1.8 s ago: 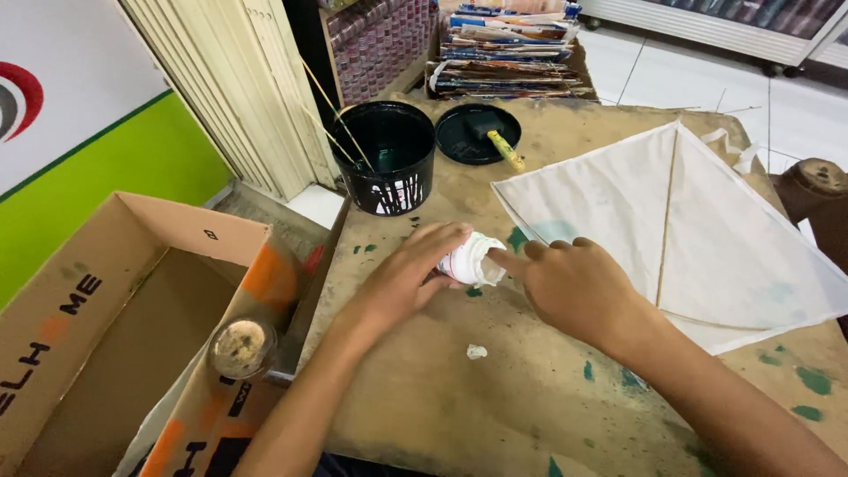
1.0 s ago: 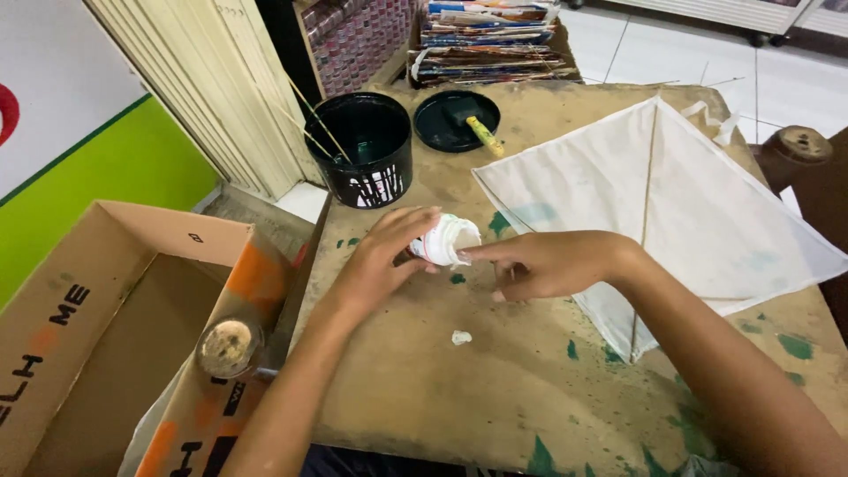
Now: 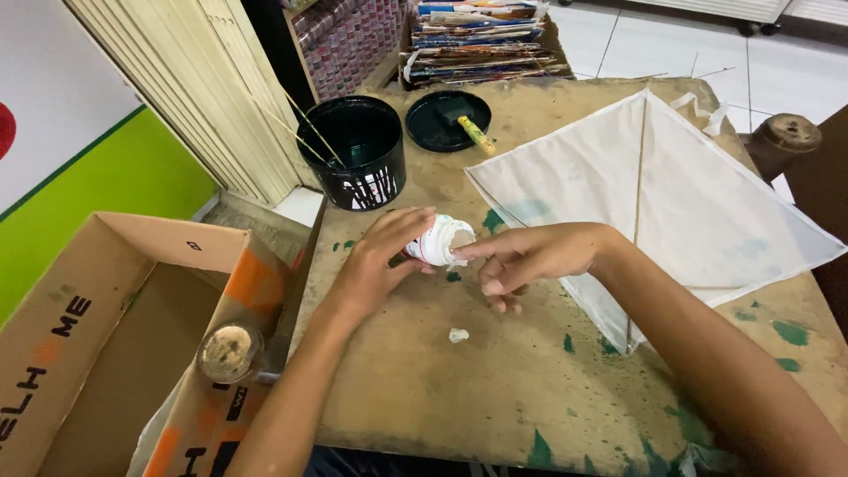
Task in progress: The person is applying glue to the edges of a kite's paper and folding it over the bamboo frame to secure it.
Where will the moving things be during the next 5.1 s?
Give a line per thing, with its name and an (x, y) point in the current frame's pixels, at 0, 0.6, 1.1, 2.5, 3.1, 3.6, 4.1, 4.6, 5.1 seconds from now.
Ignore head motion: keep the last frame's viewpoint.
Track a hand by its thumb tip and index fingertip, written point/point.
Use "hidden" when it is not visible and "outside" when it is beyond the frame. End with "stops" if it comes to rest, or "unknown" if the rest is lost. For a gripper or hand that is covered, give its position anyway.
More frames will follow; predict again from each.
white paper kite with bamboo frame: (640, 207) (640, 207) (640, 207) (640, 207) (641, 207) (640, 208) (631, 204) (628, 206) (608, 196)
left hand: (432, 267)/(436, 220) (431, 255)/(413, 203) (426, 249)/(425, 242) (551, 286)/(561, 239) (543, 278)/(562, 232) (546, 279)/(566, 233) (546, 268)/(564, 234) (578, 281)/(600, 260) (553, 276)/(569, 258)
right hand: (490, 289)/(441, 263) (525, 273)/(481, 237) (615, 328)/(586, 279) (621, 410)/(621, 348) (586, 364)/(584, 304) (626, 375)/(615, 304) (660, 359)/(644, 291) (692, 372)/(688, 306) (687, 300)/(698, 245)

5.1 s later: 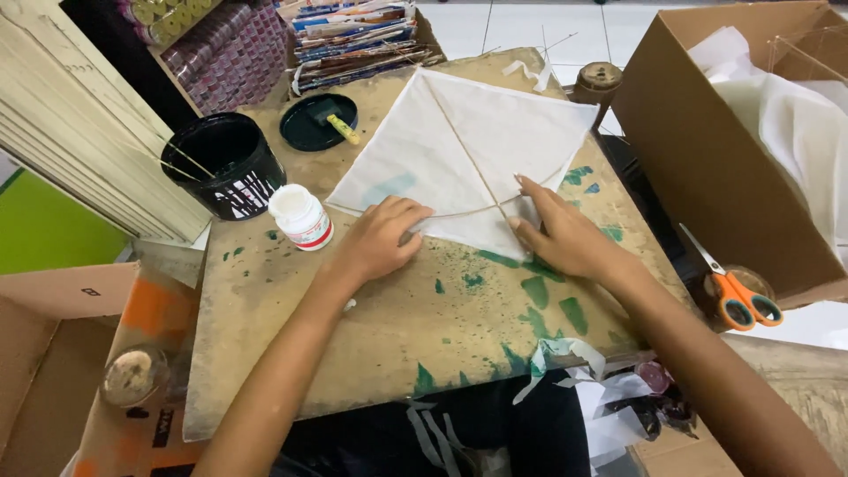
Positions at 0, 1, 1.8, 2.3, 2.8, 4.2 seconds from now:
left hand: (418, 235)/(431, 217) (449, 238)/(452, 213) (446, 225)/(450, 213) (448, 230)/(451, 214) (446, 223)/(451, 212) (477, 233)/(476, 205)
right hand: (517, 227)/(521, 181) (516, 241)/(509, 200) (516, 235)/(510, 193) (517, 235)/(512, 199) stops

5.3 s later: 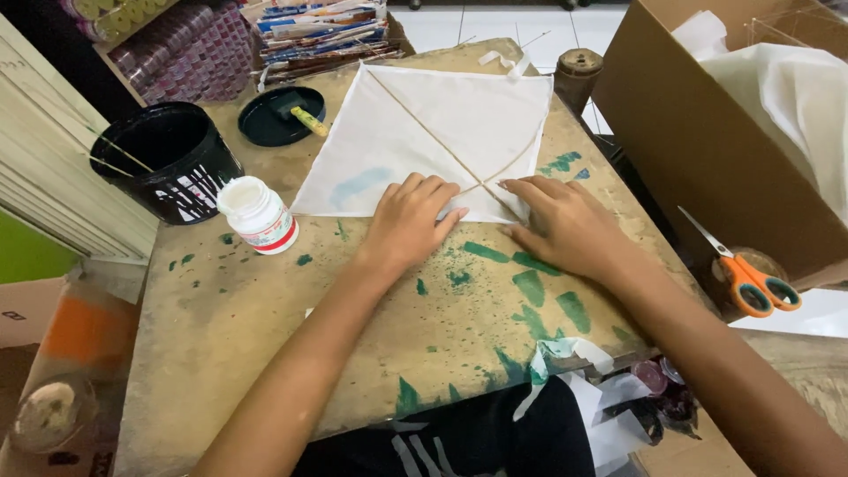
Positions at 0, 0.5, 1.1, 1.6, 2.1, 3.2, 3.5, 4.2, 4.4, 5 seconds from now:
left hand: (459, 212)/(457, 193) (458, 215)/(456, 193) (459, 213)/(457, 194) (453, 212)/(457, 193) (450, 214)/(457, 192) (403, 225)/(411, 194) (402, 222)/(405, 196) (412, 208)/(407, 183) (413, 208)/(406, 177) (425, 206)/(404, 172)
right hand: (511, 230)/(501, 187) (519, 218)/(512, 186) (522, 218)/(519, 185) (518, 215)/(524, 174) (529, 195)/(538, 152) (490, 213)/(480, 172) (431, 216)/(431, 166) (442, 205)/(440, 155) (440, 205)/(439, 155) (446, 206)/(442, 166)

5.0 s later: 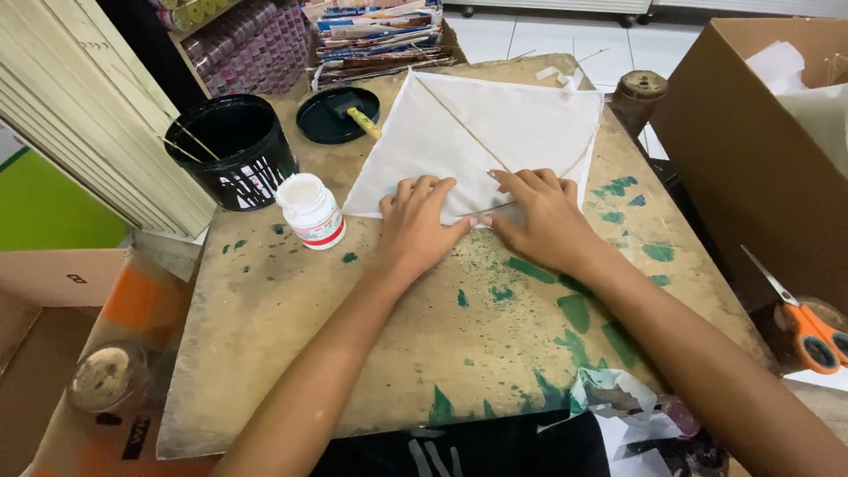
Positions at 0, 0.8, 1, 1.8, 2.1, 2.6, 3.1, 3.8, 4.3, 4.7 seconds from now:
white paper kite with bamboo frame: (481, 146) (501, 152) (504, 154) (506, 163) (505, 160) (515, 170) (555, 213) (569, 226) stops
left hand: (471, 219)/(453, 183) (450, 222)/(441, 180) (445, 216)/(446, 184) (439, 248)/(440, 225) (433, 242)/(430, 231) (424, 238)/(425, 225) (418, 219)/(426, 206) (427, 203)/(432, 177) (385, 154)/(392, 130) (255, 185)/(269, 154)
right hand: (493, 222)/(492, 181) (522, 233)/(519, 175) (527, 234)/(523, 169) (544, 236)/(523, 183) (537, 226)/(517, 180) (535, 234)/(510, 186) (502, 260)/(478, 205) (489, 235)/(480, 185) (436, 199)/(426, 147) (334, 215)/(312, 177)

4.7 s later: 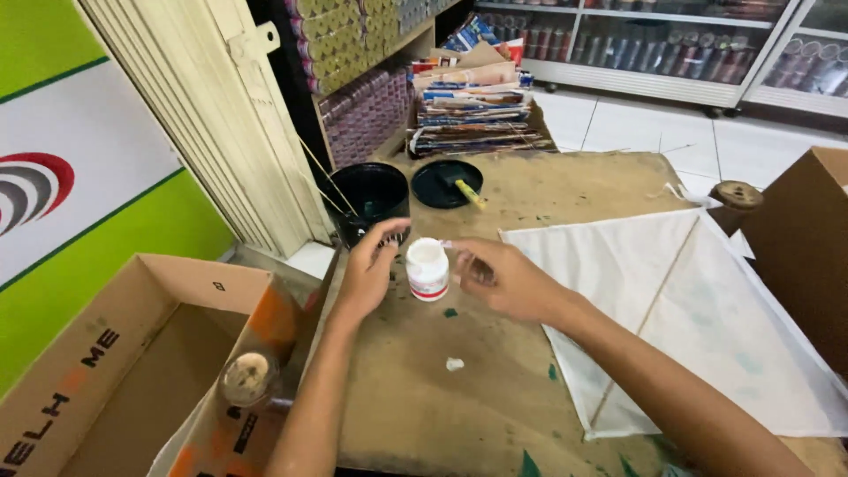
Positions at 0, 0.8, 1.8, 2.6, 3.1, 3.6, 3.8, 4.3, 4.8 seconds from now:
white glue jar with red label: (427, 270) (443, 264) (483, 286) (496, 292) (461, 262) (463, 261) (463, 262) stops
left hand: (396, 243)/(410, 220) (451, 287)/(441, 240) (481, 304)/(495, 273) (491, 311)/(505, 296) (466, 284)/(457, 246) (468, 288)/(456, 242) (465, 287)/(457, 244) (458, 283)/(450, 242) (458, 289)/(452, 244)
right hand: (458, 279)/(444, 245) (493, 296)/(468, 262) (508, 341)/(488, 306) (504, 357)/(499, 357) (511, 332)/(490, 261) (505, 316)/(485, 254) (513, 308)/(486, 258) (508, 298)/(486, 269) (502, 298)/(488, 266)

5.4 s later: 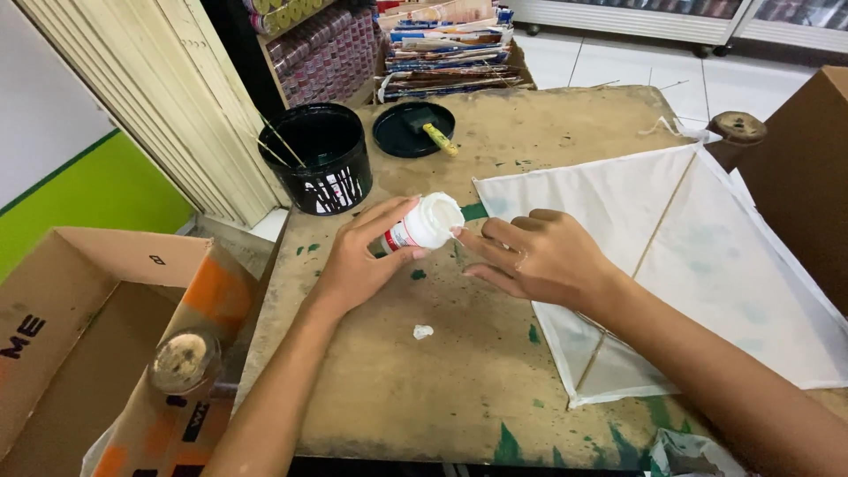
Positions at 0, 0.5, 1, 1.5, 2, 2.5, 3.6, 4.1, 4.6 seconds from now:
white glue jar with red label: (424, 224) (424, 222) (427, 224) (428, 225) (427, 224) (428, 229) (428, 227) (406, 222) (406, 222)
left hand: (427, 253)/(418, 198) (424, 253)/(414, 198) (425, 254)/(415, 201) (425, 256)/(415, 202) (426, 256)/(420, 202) (426, 260)/(427, 209) (427, 258)/(418, 203) (413, 252)/(371, 168) (492, 264)/(485, 272)
right hand: (469, 268)/(461, 236) (476, 259)/(459, 216) (482, 258)/(464, 217) (476, 276)/(460, 220) (473, 280)/(455, 226) (471, 292)/(451, 234) (493, 238)/(465, 201) (541, 171)/(499, 163) (571, 230)/(555, 207)

